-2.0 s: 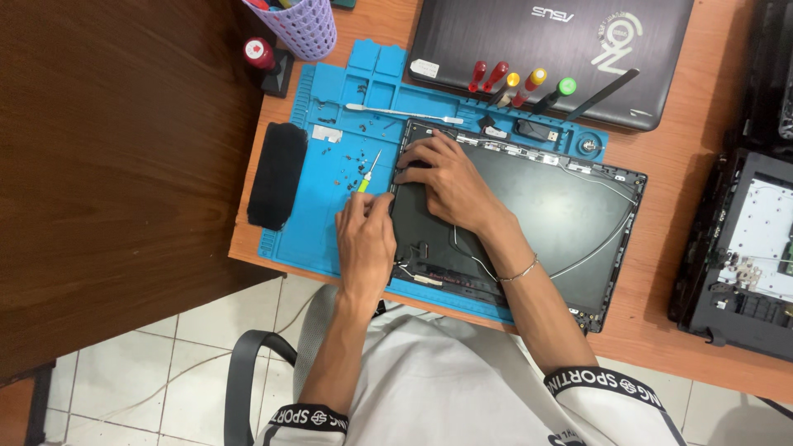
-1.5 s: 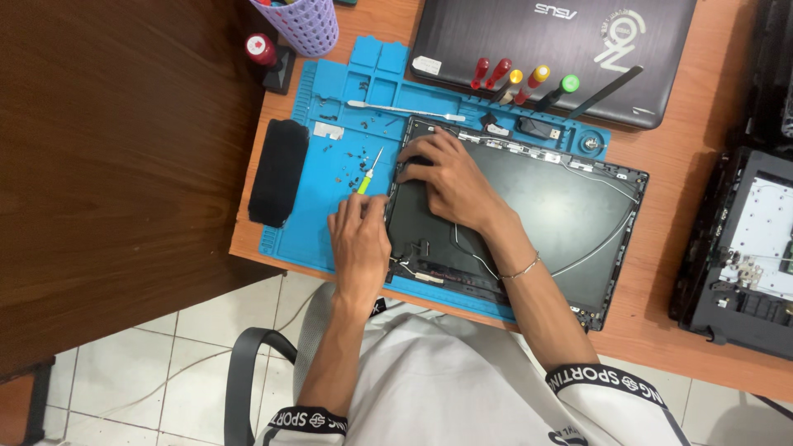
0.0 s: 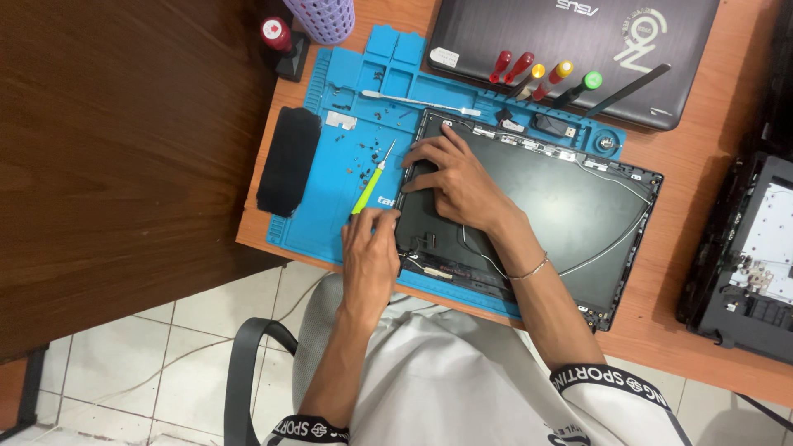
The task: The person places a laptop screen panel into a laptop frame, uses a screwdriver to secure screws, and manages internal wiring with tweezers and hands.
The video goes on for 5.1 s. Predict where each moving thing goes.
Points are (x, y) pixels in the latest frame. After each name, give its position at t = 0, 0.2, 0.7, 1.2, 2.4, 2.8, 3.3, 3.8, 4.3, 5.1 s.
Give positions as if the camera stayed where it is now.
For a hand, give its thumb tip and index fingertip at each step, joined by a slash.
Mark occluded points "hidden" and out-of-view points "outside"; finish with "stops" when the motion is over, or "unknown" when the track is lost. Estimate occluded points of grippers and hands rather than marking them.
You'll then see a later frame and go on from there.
left hand: (392, 229)/(396, 213) (393, 232)/(396, 212) (391, 236)/(390, 217) (390, 239)/(389, 228) (393, 234)/(393, 223) (394, 234)/(393, 225) (398, 237)/(396, 226) (394, 236)/(389, 229) (392, 245)/(393, 235) (380, 233)/(396, 226)
right hand: (444, 201)/(408, 195) (425, 199)/(412, 196) (409, 204)/(416, 193) (409, 206)/(417, 192) (406, 211)/(413, 190) (403, 213)/(414, 189) (403, 213)/(413, 186) (402, 216)/(413, 186) (406, 214)/(415, 185) (410, 264)/(410, 242)

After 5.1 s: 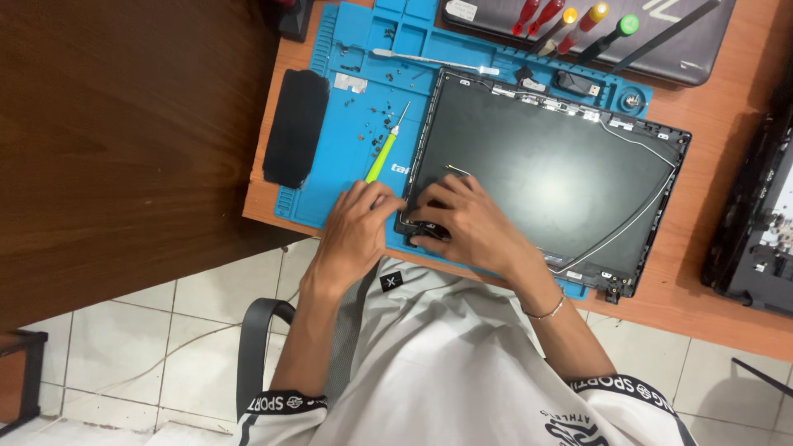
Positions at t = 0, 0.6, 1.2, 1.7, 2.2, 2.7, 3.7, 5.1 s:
left hand: (383, 213)/(400, 205) (389, 207)/(406, 205) (390, 218)/(401, 218) (378, 216)/(400, 210) (380, 218)/(404, 211) (382, 219)/(407, 215) (383, 215)/(407, 213) (374, 231)/(404, 221)
right hand: (415, 244)/(415, 222) (435, 236)/(433, 227) (426, 239)/(425, 231) (424, 238)/(422, 231) (420, 234)/(418, 227) (420, 236)/(419, 228) (421, 234)/(418, 225) (431, 238)/(420, 224)

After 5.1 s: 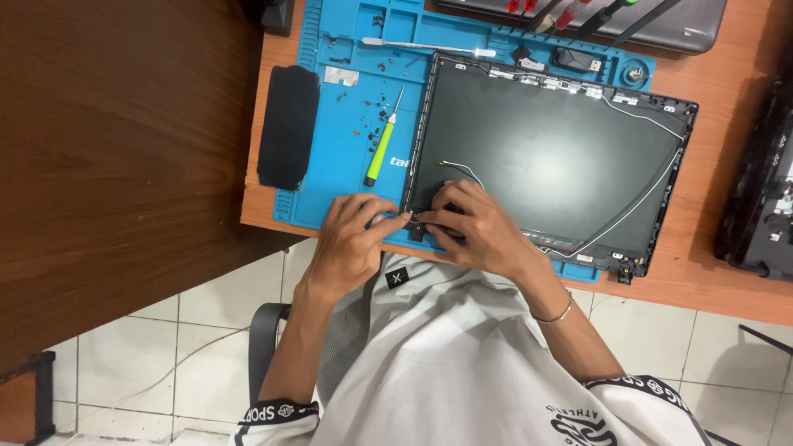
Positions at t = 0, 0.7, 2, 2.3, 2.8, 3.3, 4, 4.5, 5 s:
left hand: (374, 229)/(405, 217) (375, 239)/(401, 225) (386, 228)/(404, 215) (390, 233)/(409, 218) (395, 229)/(407, 218) (422, 234)/(418, 222) (416, 227)/(416, 219) (416, 229)/(418, 219) (417, 225)/(421, 214)
right hand: (433, 232)/(422, 219) (435, 229)/(430, 207) (433, 236)/(436, 231) (433, 240)/(433, 230) (443, 232)/(438, 209) (437, 223)/(434, 203) (439, 227)/(434, 198) (438, 227)/(433, 202) (441, 220)/(439, 197)

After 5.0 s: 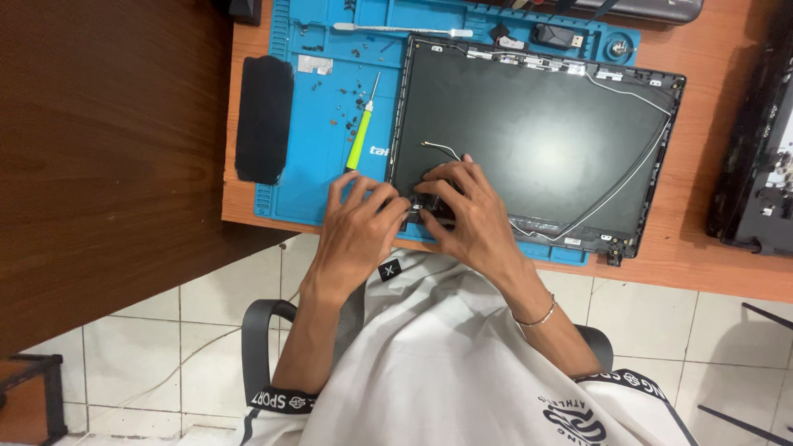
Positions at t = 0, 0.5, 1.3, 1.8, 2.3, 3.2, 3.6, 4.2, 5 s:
thin black display cable: (416, 212) (419, 208) (420, 206) (421, 209) (421, 210) (417, 212) (416, 217) (411, 216) (430, 246)
left hand: (402, 219)/(405, 208) (389, 215)/(408, 206) (403, 213)/(410, 202) (388, 213)/(412, 206) (387, 209)/(404, 202) (388, 215)/(399, 209) (383, 215)/(399, 211) (391, 216)/(399, 209) (388, 187)/(379, 191)
right hand: (427, 213)/(422, 190) (426, 211)/(425, 191) (426, 212)/(422, 191) (427, 216)/(419, 191) (431, 216)/(421, 189) (421, 215)/(419, 194) (430, 226)/(414, 196) (418, 223)/(417, 210) (446, 190)/(442, 179)

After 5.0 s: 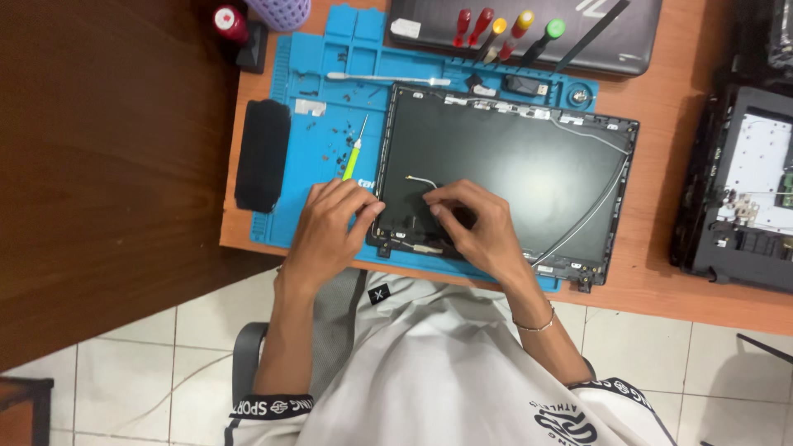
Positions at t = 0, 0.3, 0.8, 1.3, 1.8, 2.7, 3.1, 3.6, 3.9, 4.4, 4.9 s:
metal tweezers: (592, 33) (592, 33) (592, 33) (592, 33) (552, 90) (549, 95) (479, 114) (408, 148) (373, 179) (338, 213) (343, 210)
left hand: (380, 206)/(371, 210) (404, 190)/(398, 191) (504, 157)/(492, 158) (609, 110)/(632, 54) (638, 75)/(639, 69) (643, 66)/(641, 65) (535, 95)/(531, 93) (432, 150)/(427, 142) (387, 189)/(386, 183) (341, 218)/(342, 214) (345, 216)/(347, 211)
right hand: (434, 209)/(430, 198) (457, 184)/(456, 178) (558, 164)/(569, 147) (601, 158)/(627, 122) (604, 150)/(620, 115) (587, 149)/(600, 112) (526, 177)/(533, 155) (459, 200)/(462, 193) (429, 228)/(426, 212) (421, 247)/(407, 224) (424, 241)/(414, 232)

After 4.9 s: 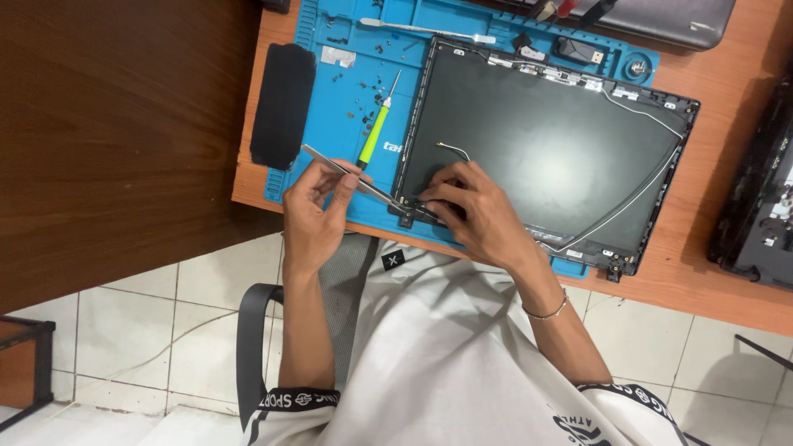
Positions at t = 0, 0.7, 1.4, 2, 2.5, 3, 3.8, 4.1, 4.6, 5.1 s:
metal tweezers: (353, 177) (352, 190) (348, 193) (347, 194) (344, 193) (349, 195) (348, 197) (351, 203) (341, 199) (347, 198)
left hand: (356, 174)/(358, 171) (354, 187)/(357, 182) (346, 184)/(352, 187) (345, 187)/(350, 189) (339, 183)/(347, 184) (346, 188)/(353, 188) (346, 193)/(352, 191) (350, 201)/(354, 196) (336, 195)/(340, 191) (348, 195)/(351, 193)

